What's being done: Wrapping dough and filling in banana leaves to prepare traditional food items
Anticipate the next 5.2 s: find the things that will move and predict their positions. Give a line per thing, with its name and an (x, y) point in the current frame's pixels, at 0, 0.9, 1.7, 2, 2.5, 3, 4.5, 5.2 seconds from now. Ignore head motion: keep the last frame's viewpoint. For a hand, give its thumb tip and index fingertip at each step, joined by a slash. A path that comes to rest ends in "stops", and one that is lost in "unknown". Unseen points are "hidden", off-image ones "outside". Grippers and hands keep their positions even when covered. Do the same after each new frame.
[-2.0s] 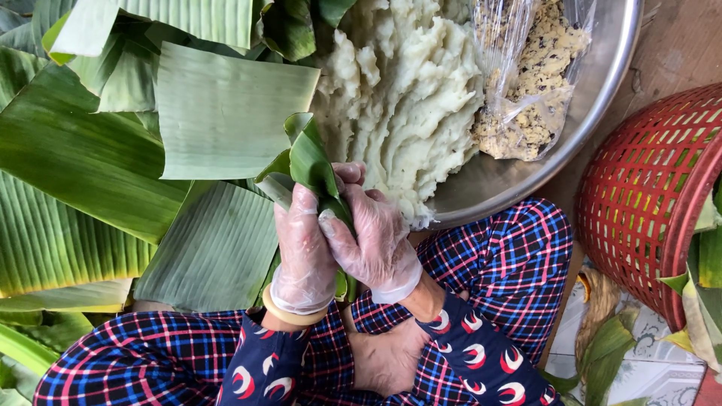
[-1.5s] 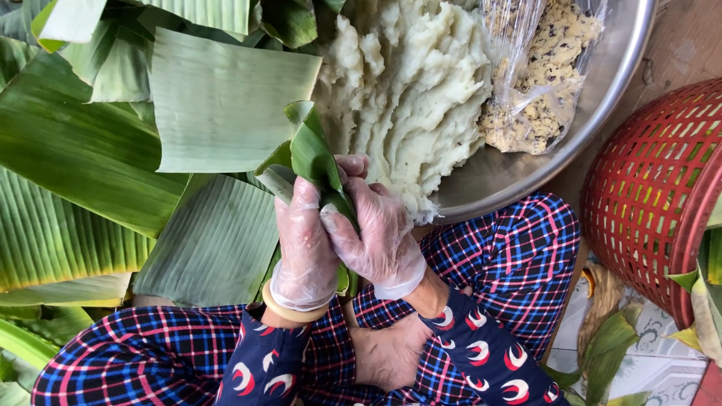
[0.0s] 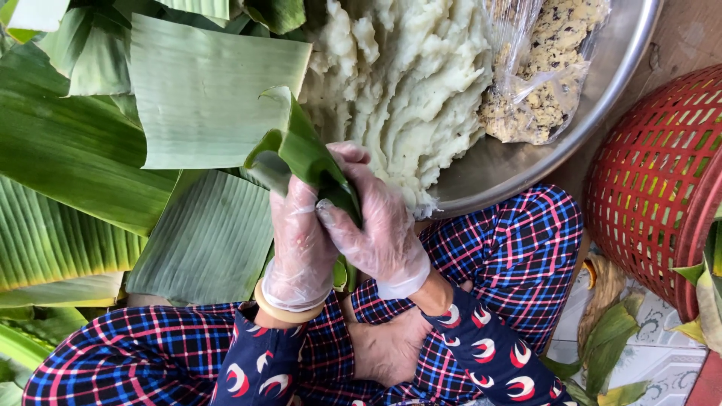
folded banana leaf packet: (312, 164) (305, 182) (339, 156) (319, 175) (321, 182) (334, 169) (340, 164) (338, 159)
left hand: (314, 157)/(348, 162) (284, 147)/(319, 167) (347, 180)/(348, 139) (306, 159)/(314, 137) (311, 164)/(328, 124) (341, 169)/(340, 139) (362, 167)/(356, 146) (367, 165)/(360, 147)
right hand: (327, 205)/(333, 172) (324, 219)/(340, 197) (365, 197)/(370, 168) (374, 197)/(390, 186) (346, 213)/(348, 174) (353, 201)/(350, 195) (359, 201)/(353, 182) (360, 203)/(354, 185)

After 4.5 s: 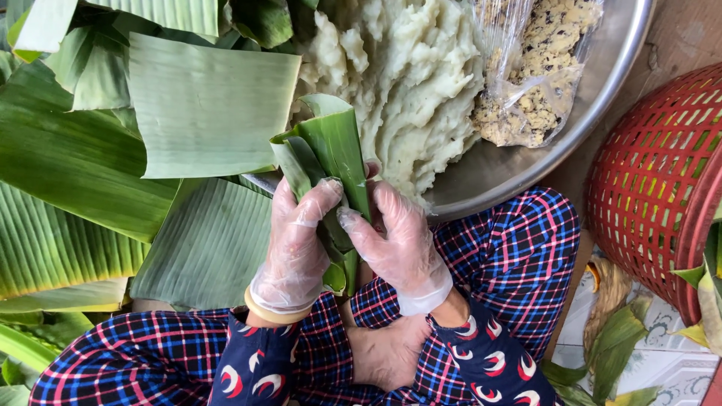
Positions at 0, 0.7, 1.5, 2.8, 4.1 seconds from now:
folded banana leaf packet: (332, 175) (330, 170) (332, 171) (308, 296) (291, 271)
left hand: (352, 179)/(347, 158) (357, 177)/(350, 158) (361, 175)/(353, 158) (274, 350)/(284, 266) (290, 258)/(332, 257)
right hand: (353, 210)/(346, 192) (355, 212)/(349, 195) (358, 204)/(365, 201) (347, 282)/(325, 261) (315, 288)/(313, 256)

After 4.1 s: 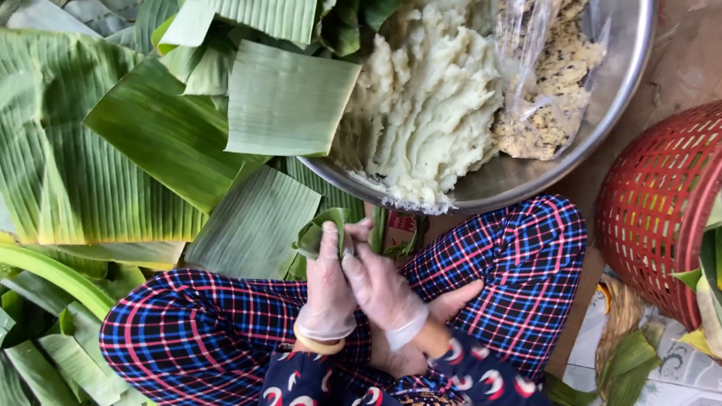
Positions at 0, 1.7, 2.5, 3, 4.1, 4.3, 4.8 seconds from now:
folded banana leaf packet: (327, 239) (300, 299) hidden hidden hidden hidden hidden
ribbed banana leaf piece with grey-green underside: (254, 223) (254, 223) (276, 218) (287, 208) (310, 222) stops
small lump of white dough: hidden hidden hidden hidden hidden (384, 169) (389, 209)
left hand: (330, 225)/(363, 230) (251, 298)/(296, 249) (245, 202)/(234, 173) (309, 238)/(309, 221) (267, 200)/(262, 194) (281, 201)/(257, 183) (259, 216)/(241, 175)
right hand: (348, 254)/(344, 234) (322, 289)/(319, 256) (388, 142)/(389, 124) (371, 156)/(375, 138) (362, 168)/(380, 176) (376, 171)/(399, 188) (381, 220)/(397, 227)

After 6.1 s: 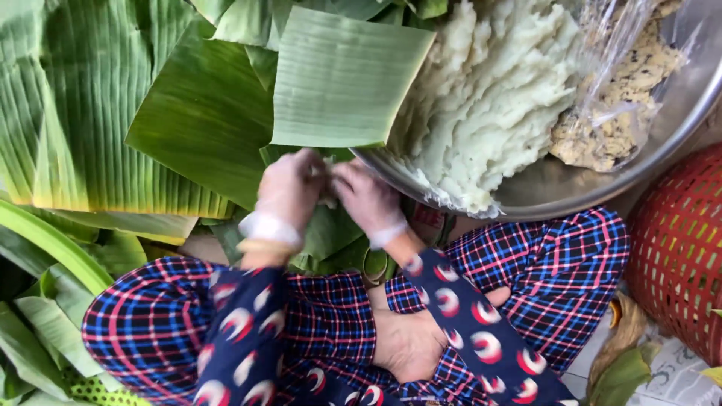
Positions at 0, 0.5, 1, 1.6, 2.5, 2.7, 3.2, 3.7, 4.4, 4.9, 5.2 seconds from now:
small lump of white dough: (327, 180) (326, 182) (323, 179) (319, 184) (325, 178) (322, 177) (324, 181) (326, 181) (321, 188) (316, 193) (313, 197)
pinch of speckled yellow filling: hidden hidden hidden hidden (659, 124) (381, 219) (347, 189) (326, 172) hidden hidden hidden
left hand: (324, 176)/(319, 166) (308, 190)/(305, 165) (318, 214)/(300, 176) (322, 209)/(304, 177) (295, 187)/(302, 169) (299, 184)/(301, 169) (321, 177)/(307, 167) (315, 185)/(305, 173) (263, 195)/(248, 170) (249, 211)/(226, 182) (253, 210)/(240, 181)
right hand: (337, 177)/(334, 170) (334, 217)/(332, 186) (648, 79)/(658, 34) (614, 99)/(619, 96) (642, 111)/(654, 103) (387, 221)/(380, 216) (336, 175)/(331, 164) (340, 185)/(336, 173) (269, 185)/(272, 131) (272, 186)/(275, 133) (281, 152)/(284, 106)

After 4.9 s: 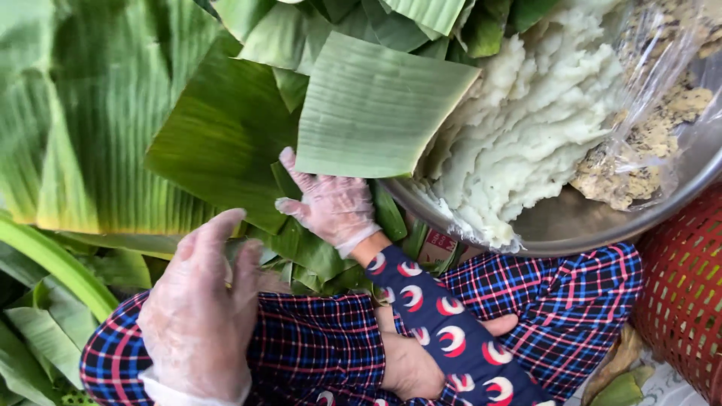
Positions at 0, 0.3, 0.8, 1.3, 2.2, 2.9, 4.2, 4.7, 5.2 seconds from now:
small lump of white dough: (321, 215) (316, 218) hidden hidden hidden hidden (340, 203) stops
left hand: (261, 239)/(237, 208) (265, 237)/(253, 207) (272, 240)/(255, 209) (284, 237)/(270, 210) (297, 240)/(283, 210) (300, 242)/(287, 214) stops
right hand: (280, 204)/(285, 148) (291, 168)/(296, 121) (276, 175)/(283, 122) (298, 206)/(296, 153) (292, 186)/(289, 141) (298, 190)/(294, 148) (341, 202)/(345, 163) (345, 210)/(352, 172) (336, 213)/(336, 174)

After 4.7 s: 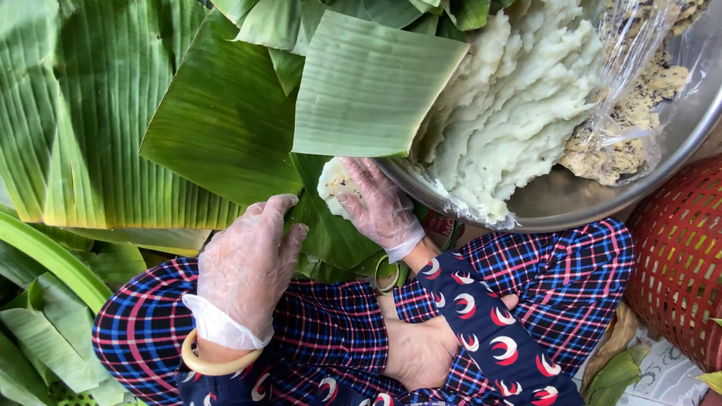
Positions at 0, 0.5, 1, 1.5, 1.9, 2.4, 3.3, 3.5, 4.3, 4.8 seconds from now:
ribbed banana leaf piece with grey-green underside: (335, 231) (335, 231) (335, 231) (335, 231) (335, 231) (335, 231) (335, 231) (335, 231) (350, 232) (350, 246)
small lump of white dough: (338, 186) (336, 185) (335, 183) (333, 182) (334, 181) (335, 184) (358, 192) (358, 192) (358, 192) (351, 228)
left hand: (301, 228)/(288, 202) (303, 227)/(289, 201) (304, 231)/(293, 201) (305, 232)/(296, 202) (305, 234)/(296, 202) (305, 231)/(295, 200) (310, 174)/(288, 137) (309, 186)/(295, 182) (315, 181)/(308, 181) (297, 218)/(306, 211)
right hand: (341, 197)/(347, 160) (332, 200)/(331, 162) (330, 199)/(328, 162) (329, 198)/(328, 163) (330, 198)/(327, 162) (326, 199)/(326, 156) (362, 222)/(372, 176) (375, 201)/(381, 173) (335, 154)/(343, 120) (338, 196)/(336, 189)

